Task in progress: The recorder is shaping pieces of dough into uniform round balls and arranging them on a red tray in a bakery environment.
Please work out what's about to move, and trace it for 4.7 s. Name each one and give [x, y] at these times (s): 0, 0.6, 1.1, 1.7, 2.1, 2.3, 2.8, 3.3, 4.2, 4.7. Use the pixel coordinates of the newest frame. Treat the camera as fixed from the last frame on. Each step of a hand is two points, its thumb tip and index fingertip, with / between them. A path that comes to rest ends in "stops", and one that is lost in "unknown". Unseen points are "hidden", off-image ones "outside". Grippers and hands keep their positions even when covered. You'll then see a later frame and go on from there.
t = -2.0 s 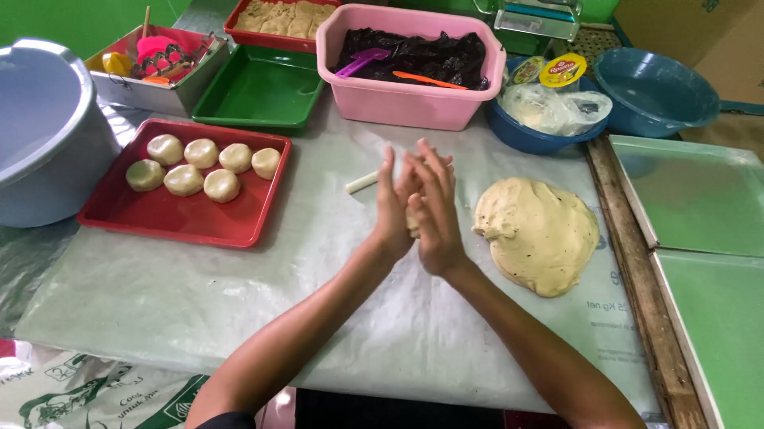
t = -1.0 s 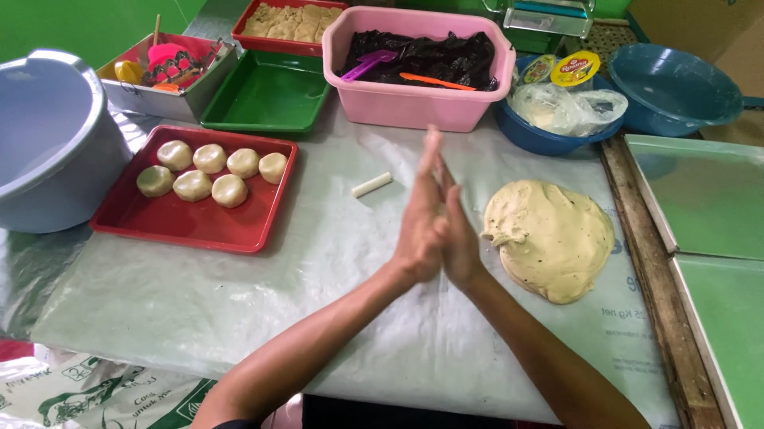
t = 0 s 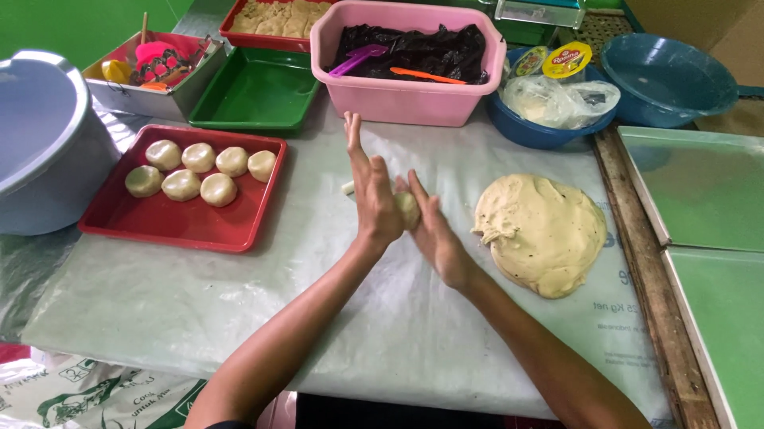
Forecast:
round dough ball: [406, 210] [440, 218] [471, 225] [404, 208] [414, 199] [412, 203] [424, 217] stops
left hand: [382, 160]/[360, 114] [430, 190]/[396, 117] [495, 290]/[467, 167] [383, 145]/[383, 150] [413, 160]/[421, 181] [433, 201]/[427, 182] [431, 208]/[406, 183] [434, 215]/[401, 182] [435, 223]/[404, 173] [427, 200]/[401, 178]
right hand: [437, 192]/[409, 166] [449, 189]/[400, 171] [510, 161]/[463, 129] [399, 238]/[399, 176] [393, 211]/[416, 190] [395, 218]/[418, 183] [405, 222]/[408, 202] [400, 233]/[403, 211] [397, 231]/[402, 187] [395, 230]/[401, 205]

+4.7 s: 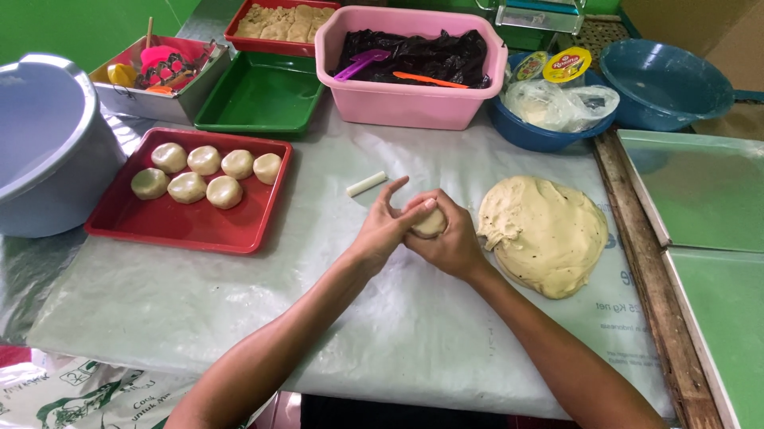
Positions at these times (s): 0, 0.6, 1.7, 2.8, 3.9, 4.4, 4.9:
round dough ball: [427, 222] [408, 213] [406, 219] [402, 219] [411, 204] [428, 221] [426, 225]
left hand: [430, 202]/[403, 180] [444, 232]/[429, 206] [433, 238]/[422, 225] [435, 240]/[425, 222] [426, 197]/[403, 180] [433, 217]/[406, 179] [435, 212]/[406, 181]
right hand: [398, 231]/[404, 207] [404, 226]/[400, 192] [402, 227]/[391, 194] [405, 234]/[386, 196] [401, 225]/[405, 190] [395, 234]/[403, 210] [396, 235]/[397, 213]

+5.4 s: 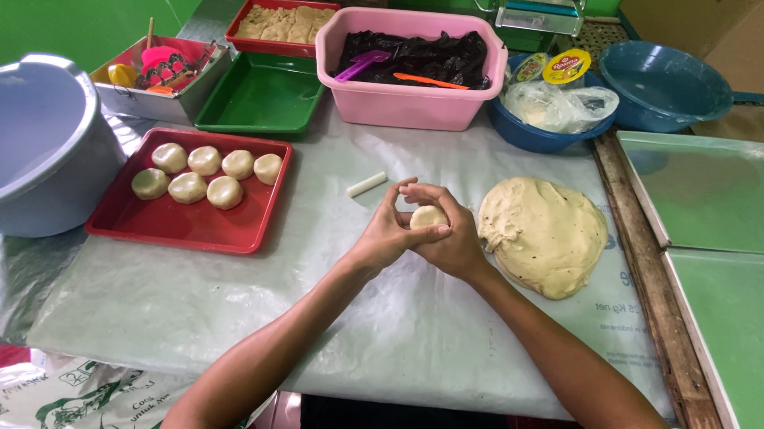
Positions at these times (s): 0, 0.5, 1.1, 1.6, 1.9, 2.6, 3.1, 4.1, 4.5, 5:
round dough ball: [429, 220] [431, 223] [413, 215] [408, 216] [408, 216] [400, 221] [397, 221] [406, 211] [410, 209] [426, 225]
left hand: [441, 228]/[414, 177] [435, 206]/[407, 184] [452, 237]/[438, 204] [439, 231]/[426, 223] [438, 234]/[429, 221] [438, 236]/[426, 227] [437, 230]/[427, 228] [434, 229]/[426, 206] [418, 197]/[405, 175] [437, 220]/[407, 184]
right hand: [399, 231]/[404, 194] [404, 230]/[407, 216] [408, 224]/[411, 195] [406, 225]/[396, 196] [411, 224]/[400, 192] [399, 229]/[388, 203] [399, 227]/[388, 210] [401, 242]/[408, 178] [399, 232]/[404, 189] [394, 239]/[399, 196]

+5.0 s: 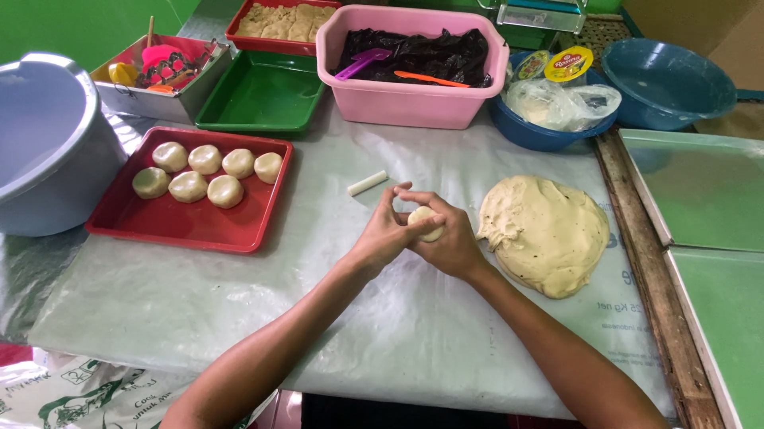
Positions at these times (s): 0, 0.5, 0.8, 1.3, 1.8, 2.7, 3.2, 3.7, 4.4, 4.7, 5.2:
round dough ball: [425, 223] [428, 217] [428, 219] [408, 209] [406, 212] [406, 218] [405, 214] [406, 208] [429, 221] stops
left hand: [436, 218]/[407, 183] [440, 225]/[411, 188] [438, 223]/[411, 184] [418, 186]/[405, 184] [438, 226]/[425, 215] [437, 239]/[428, 220] [439, 231]/[425, 214] [417, 194]/[419, 189] [438, 220]/[405, 175] [436, 213]/[406, 180] [437, 212]/[402, 182]
right hand: [393, 237]/[398, 194] [407, 231]/[411, 204] [407, 228]/[405, 201] [398, 231]/[404, 185] [399, 226]/[399, 190] [401, 223]/[392, 200] [401, 224]/[394, 191] [395, 232]/[406, 181] [396, 235]/[404, 212] [399, 230]/[403, 200] [400, 233]/[406, 206]

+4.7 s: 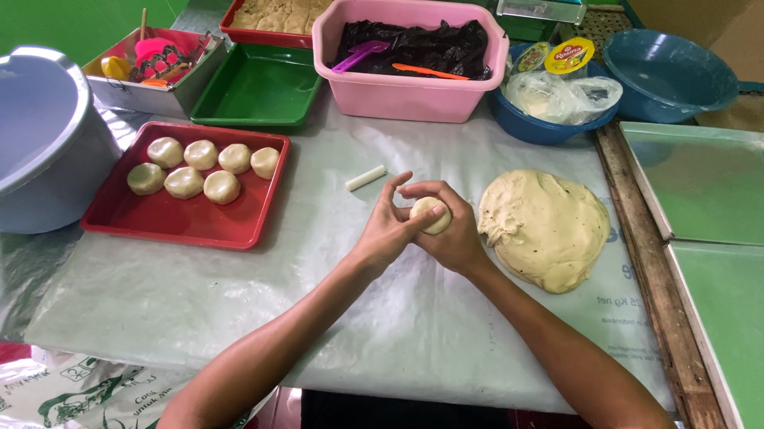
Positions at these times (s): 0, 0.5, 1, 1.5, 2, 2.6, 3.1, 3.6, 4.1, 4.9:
round dough ball: [430, 214] [428, 219] [434, 216] [410, 201] [395, 208] [375, 224] [362, 138] [212, 185] [221, 200] [241, 195]
left hand: [437, 208]/[407, 175] [438, 208]/[403, 178] [440, 214]/[407, 183] [420, 194]/[390, 176] [421, 224]/[398, 173] [386, 235]/[357, 176] [363, 193]/[378, 203] [397, 241]/[394, 229] [403, 242]/[396, 225] [409, 227]/[402, 211]
right hand: [399, 225]/[403, 195] [401, 229]/[407, 201] [415, 223]/[415, 207] [403, 228]/[406, 179] [382, 227]/[388, 183] [378, 243]/[350, 212] [356, 136]/[351, 120] [214, 206]/[205, 179] [223, 216]/[214, 194] [235, 227]/[228, 205]

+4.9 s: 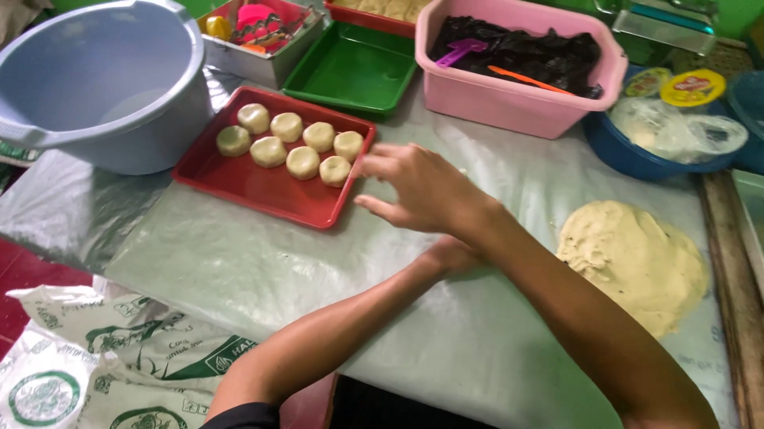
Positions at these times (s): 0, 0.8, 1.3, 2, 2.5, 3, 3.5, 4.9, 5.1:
ragged piece of dough: hidden [630, 222] [625, 216] [618, 241] [624, 246] [631, 251] [639, 256] [684, 235] [660, 220]
left hand: [513, 236]/[504, 219] [605, 298]/[589, 232] [610, 264]/[607, 233] [587, 236]/[577, 222] [606, 250]/[594, 231] [617, 255]/[592, 230] [634, 299]/[620, 250] [652, 279]/[644, 266] [650, 274]/[637, 262]
right hand: [365, 199]/[362, 177] [620, 207]/[618, 203] [612, 207]/[606, 207] [585, 240]/[606, 243] [599, 245]/[636, 254] [610, 225]/[639, 252] [645, 210]/[664, 244] [737, 222]/[704, 217] [685, 235]/[672, 196]

